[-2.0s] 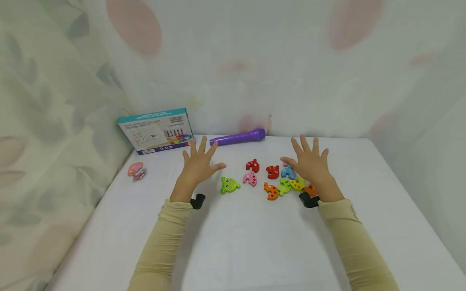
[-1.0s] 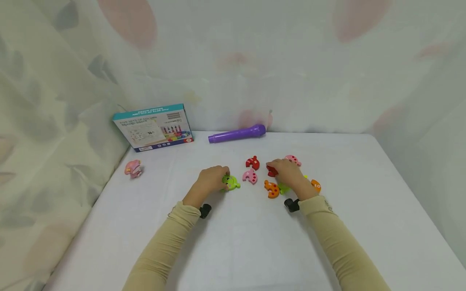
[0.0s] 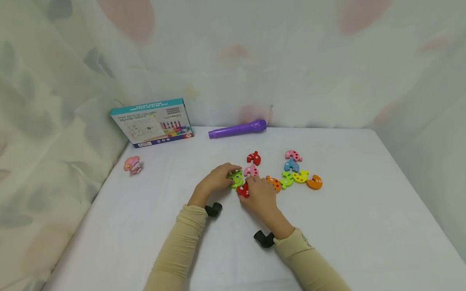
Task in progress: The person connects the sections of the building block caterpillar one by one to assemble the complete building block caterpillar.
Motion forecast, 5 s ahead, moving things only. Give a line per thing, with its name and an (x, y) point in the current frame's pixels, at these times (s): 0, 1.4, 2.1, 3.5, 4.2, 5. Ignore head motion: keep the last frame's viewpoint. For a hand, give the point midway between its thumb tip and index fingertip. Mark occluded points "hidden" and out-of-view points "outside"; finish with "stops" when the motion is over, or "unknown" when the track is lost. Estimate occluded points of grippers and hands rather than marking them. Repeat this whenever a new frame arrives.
orange dotted caterpillar block: (275, 185) (272, 183) (268, 191) (251, 197) stops
right hand: (239, 190) (265, 179) (259, 191) (248, 188) (288, 163) (303, 167)

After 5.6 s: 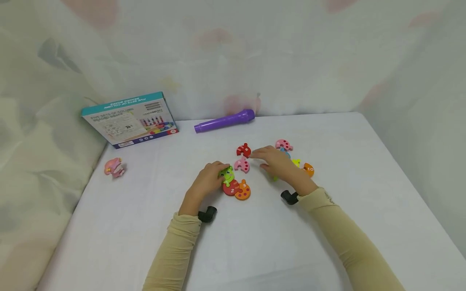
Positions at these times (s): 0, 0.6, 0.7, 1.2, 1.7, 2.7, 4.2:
pink dotted caterpillar block: (242, 165) (242, 167) (242, 168) (247, 178) stops
green striped caterpillar block: (279, 169) (279, 169) (279, 169) (279, 169) (279, 169) (278, 170) (250, 170)
right hand: (250, 163) (235, 169) (236, 170) (238, 182) (238, 183) (271, 173) (241, 173)

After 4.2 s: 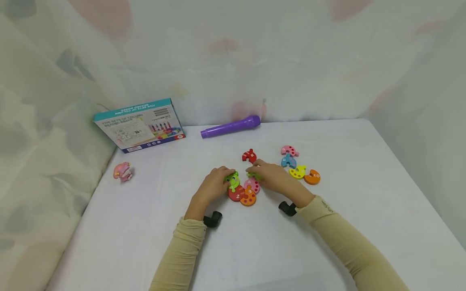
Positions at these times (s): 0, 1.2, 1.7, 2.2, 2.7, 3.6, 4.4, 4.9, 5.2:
blue caterpillar block: (289, 162) (285, 163) (288, 162) (284, 164) (272, 172) (267, 179) stops
yellow dotted caterpillar block: (298, 172) (298, 172) (298, 172) (298, 172) (298, 172) (298, 172) (297, 174) (285, 180) (283, 182)
right hand: (247, 178) (276, 165) (284, 162) (280, 165) (267, 175) (266, 182) (293, 177) (278, 182) (276, 184)

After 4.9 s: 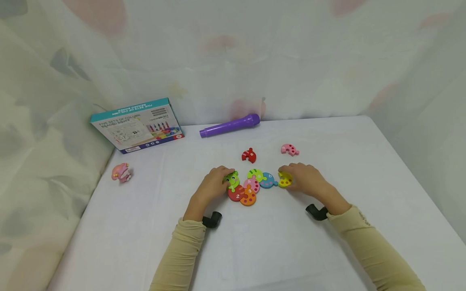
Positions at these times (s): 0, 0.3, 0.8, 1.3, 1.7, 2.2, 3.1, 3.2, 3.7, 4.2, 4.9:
red striped caterpillar block: (249, 155) (249, 155) (249, 155) (249, 155) (249, 155) (249, 155) (249, 155) (249, 156) (260, 158) (281, 169) (280, 172)
right hand: (278, 181) (276, 183) (272, 183) (273, 184) (272, 185) (272, 185) (242, 157) (241, 159) (253, 162) (274, 174) (274, 177)

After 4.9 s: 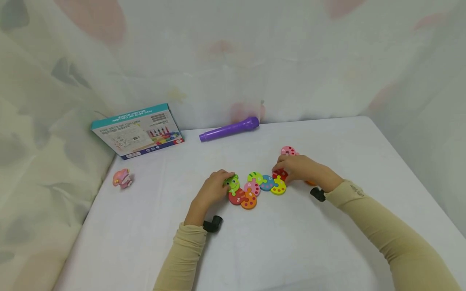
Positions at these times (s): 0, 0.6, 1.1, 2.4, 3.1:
pink dotted caterpillar block: (289, 151) (289, 151) (286, 157) (284, 167) (284, 167)
right hand: (274, 180) (282, 154) (278, 158) (291, 168) (302, 177)

